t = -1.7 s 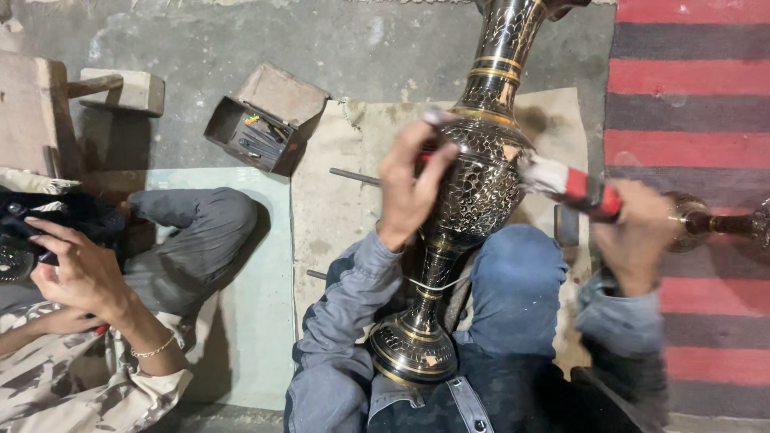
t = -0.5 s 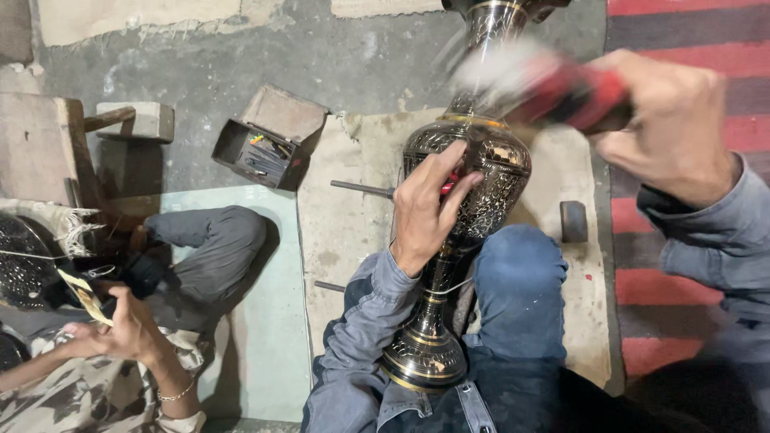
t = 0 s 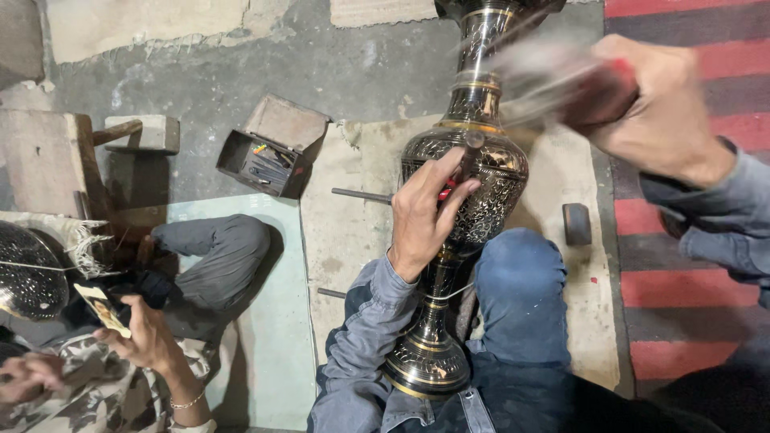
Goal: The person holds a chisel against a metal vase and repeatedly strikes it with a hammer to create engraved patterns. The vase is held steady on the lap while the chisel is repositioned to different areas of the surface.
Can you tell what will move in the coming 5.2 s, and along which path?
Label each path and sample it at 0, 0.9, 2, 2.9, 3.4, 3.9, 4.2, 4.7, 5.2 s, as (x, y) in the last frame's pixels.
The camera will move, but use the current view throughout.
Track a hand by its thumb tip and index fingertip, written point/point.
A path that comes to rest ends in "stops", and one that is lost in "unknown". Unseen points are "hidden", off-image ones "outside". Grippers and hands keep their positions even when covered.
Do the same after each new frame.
metal chisel with red grip: (466, 162) (471, 164) (471, 164) (487, 171) (500, 167) (498, 170) (484, 177) (411, 141) (448, 146)
red and black taped mallet: (575, 87) (559, 84) (638, 96) (596, 106) (715, 75) (717, 82) (555, 123) (587, 198) (586, 201)
left hand: (473, 182)/(459, 145) (475, 185)/(465, 150) (483, 188)/(472, 154) (497, 187)/(498, 145) (499, 190)/(499, 150) (494, 191)/(497, 152) (492, 190)/(490, 161) (440, 154)/(428, 126) (464, 174)/(449, 132)
right hand: (562, 113)/(574, 80) (546, 115)/(564, 83) (603, 132)/(621, 109) (604, 103)/(625, 88) (606, 106)/(633, 84) (591, 115)/(614, 95) (575, 117)/(602, 97) (606, 216)/(607, 201) (569, 222)/(586, 213)

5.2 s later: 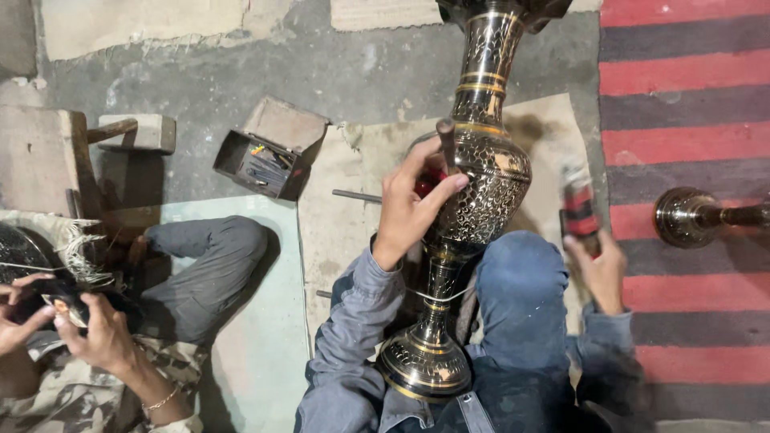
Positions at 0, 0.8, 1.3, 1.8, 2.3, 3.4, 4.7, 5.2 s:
metal chisel with red grip: (446, 150) (471, 161) (475, 160) (479, 162) (474, 171) (470, 180) (338, 246) (355, 300)
red and black taped mallet: (579, 207) (537, 88) (579, 56) (655, 57) (538, 103) (533, 117) (533, 228) (534, 228)
left hand: (461, 178)/(448, 136) (482, 179)/(468, 143) (483, 181)/(471, 144) (482, 185)/(473, 149) (485, 185)/(476, 151) (482, 194)/(476, 156) (356, 252)/(341, 236) (350, 294)/(361, 291)
right hand: (563, 228)/(579, 219) (590, 93)/(597, 53) (580, 97)/(590, 61) (575, 108)/(577, 89) (581, 94)/(594, 65) (577, 123)/(581, 95) (550, 236)/(544, 237) (518, 104)/(502, 82)

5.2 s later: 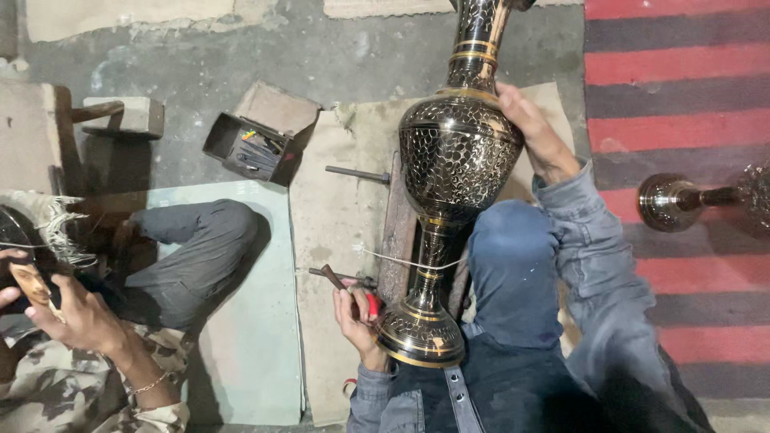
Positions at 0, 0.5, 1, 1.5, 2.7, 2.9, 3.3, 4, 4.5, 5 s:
black and gold engraved vase: (460, 159) (450, 197) stops
metal chisel with red grip: (346, 291) (355, 283) (380, 182) (486, 166) (508, 186) (500, 187) (512, 185) (516, 188) stops
red and black taped mallet: (523, 221) (525, 221) (527, 221) (539, 201) (591, 172) (572, 172) (587, 173) (646, 173) (665, 180) (667, 167)
left hand: (341, 285)/(353, 281) (355, 287)/(361, 277) (402, 206)/(388, 180) (479, 196)/(483, 143) (476, 206)/(503, 169) (477, 207)/(503, 169) (476, 209)/(504, 170) (481, 208)/(510, 171) stops
right hand: (508, 93)/(492, 74) (524, 145)/(521, 123) (522, 243)/(528, 230) (558, 209)/(570, 196) (585, 169)/(606, 164) (580, 175)/(602, 166) (582, 175)/(603, 164) (595, 176)/(611, 160) (582, 186)/(604, 165) (586, 174)/(611, 160)

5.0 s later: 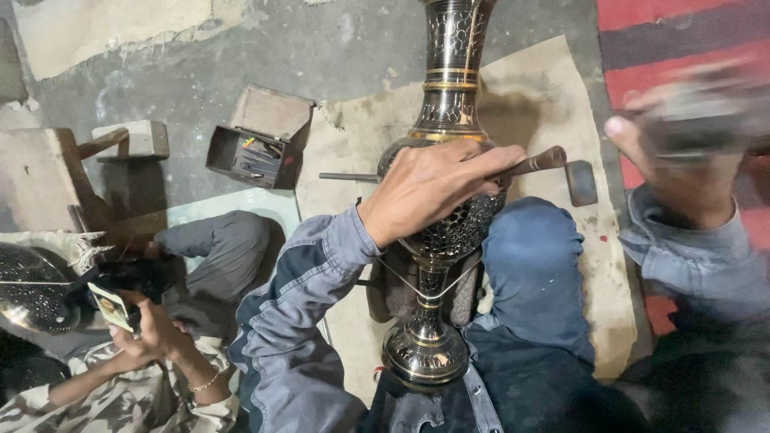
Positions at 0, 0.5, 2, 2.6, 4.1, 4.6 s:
metal chisel with red grip: (531, 165) (530, 164) (521, 165) (507, 174) (513, 163) (506, 148)
red and black taped mallet: (704, 114) (632, 127) (731, 121) (614, 140) (633, 116) (730, 81)
left hand: (493, 189)/(520, 144) (493, 191)/(517, 144) (492, 193)/(513, 147) (490, 193)/(509, 152) (484, 188)/(503, 145) (486, 182)/(501, 137)
right hand: (608, 134)/(636, 114) (619, 128)/(637, 110) (627, 130)/(643, 107) (641, 125)/(653, 122) (616, 113)/(644, 86) (627, 91)/(650, 67)

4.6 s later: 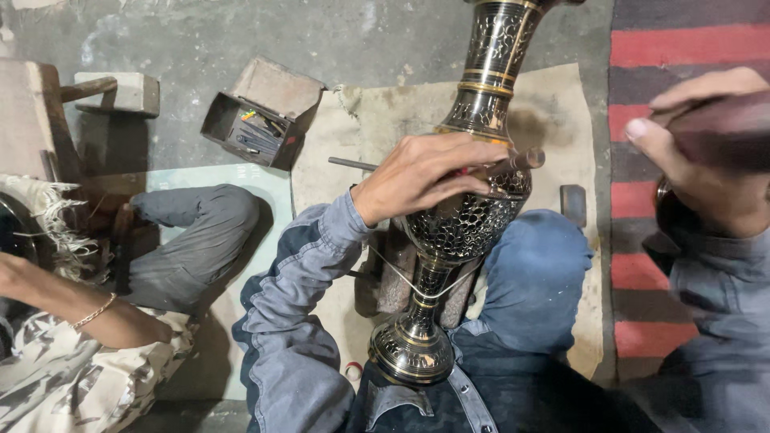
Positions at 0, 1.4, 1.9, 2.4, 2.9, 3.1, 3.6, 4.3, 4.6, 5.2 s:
metal chisel with red grip: (510, 162) (514, 155) (501, 153) (487, 154) (489, 146) (482, 144) (472, 147) (402, 119) (360, 142) (442, 157)
red and black taped mallet: (722, 132) (722, 102) (734, 104) (605, 111) (669, 87) (660, 90) (692, 73) (584, 150) (579, 153) (570, 158)
left hand: (485, 192)/(507, 150) (491, 183)/(514, 144) (484, 181)/(503, 142) (480, 180)/(497, 139) (475, 176)/(491, 137) (471, 175)/(482, 135) (466, 176)/(478, 139) (413, 137)/(408, 113) (378, 158)/(369, 134) (461, 176)/(449, 141)
right hand: (629, 126)/(653, 107) (634, 119)/(648, 97) (639, 104)/(652, 98) (637, 105)/(654, 98) (639, 101)/(631, 80) (627, 103)/(633, 81) (610, 107)/(629, 88) (653, 163)/(651, 149) (517, 228)/(524, 217) (582, 178)/(616, 149)

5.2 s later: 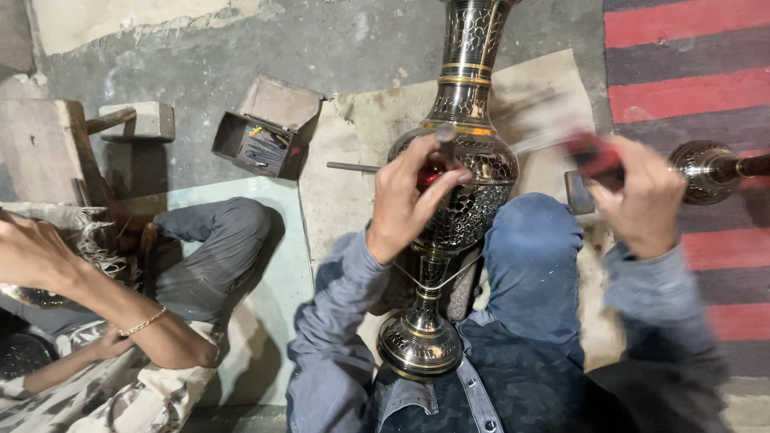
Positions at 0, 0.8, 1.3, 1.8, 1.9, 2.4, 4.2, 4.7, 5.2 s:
metal chisel with red grip: (442, 154) (423, 180) (417, 176) (416, 183) (418, 198) (419, 193) hidden (414, 209) hidden
red and black taped mallet: (575, 144) (505, 87) (615, 64) (498, 102) (455, 127) (438, 127) (427, 150) hidden hidden
left hand: (463, 171)/(447, 138) (448, 180)/(430, 162) (442, 185)/(424, 166) (444, 189)/(427, 168) (444, 189)/(427, 171) (444, 187)/(425, 168) (433, 202)/(423, 197) (432, 208)/(425, 198) (440, 202)/(426, 195)
right hand: (590, 164)/(621, 131) (555, 101)/(549, 61) (524, 100)/(529, 71) (555, 116)/(523, 81) (559, 122)/(526, 86) (538, 119)/(513, 87) (459, 130)/(420, 73) unknown

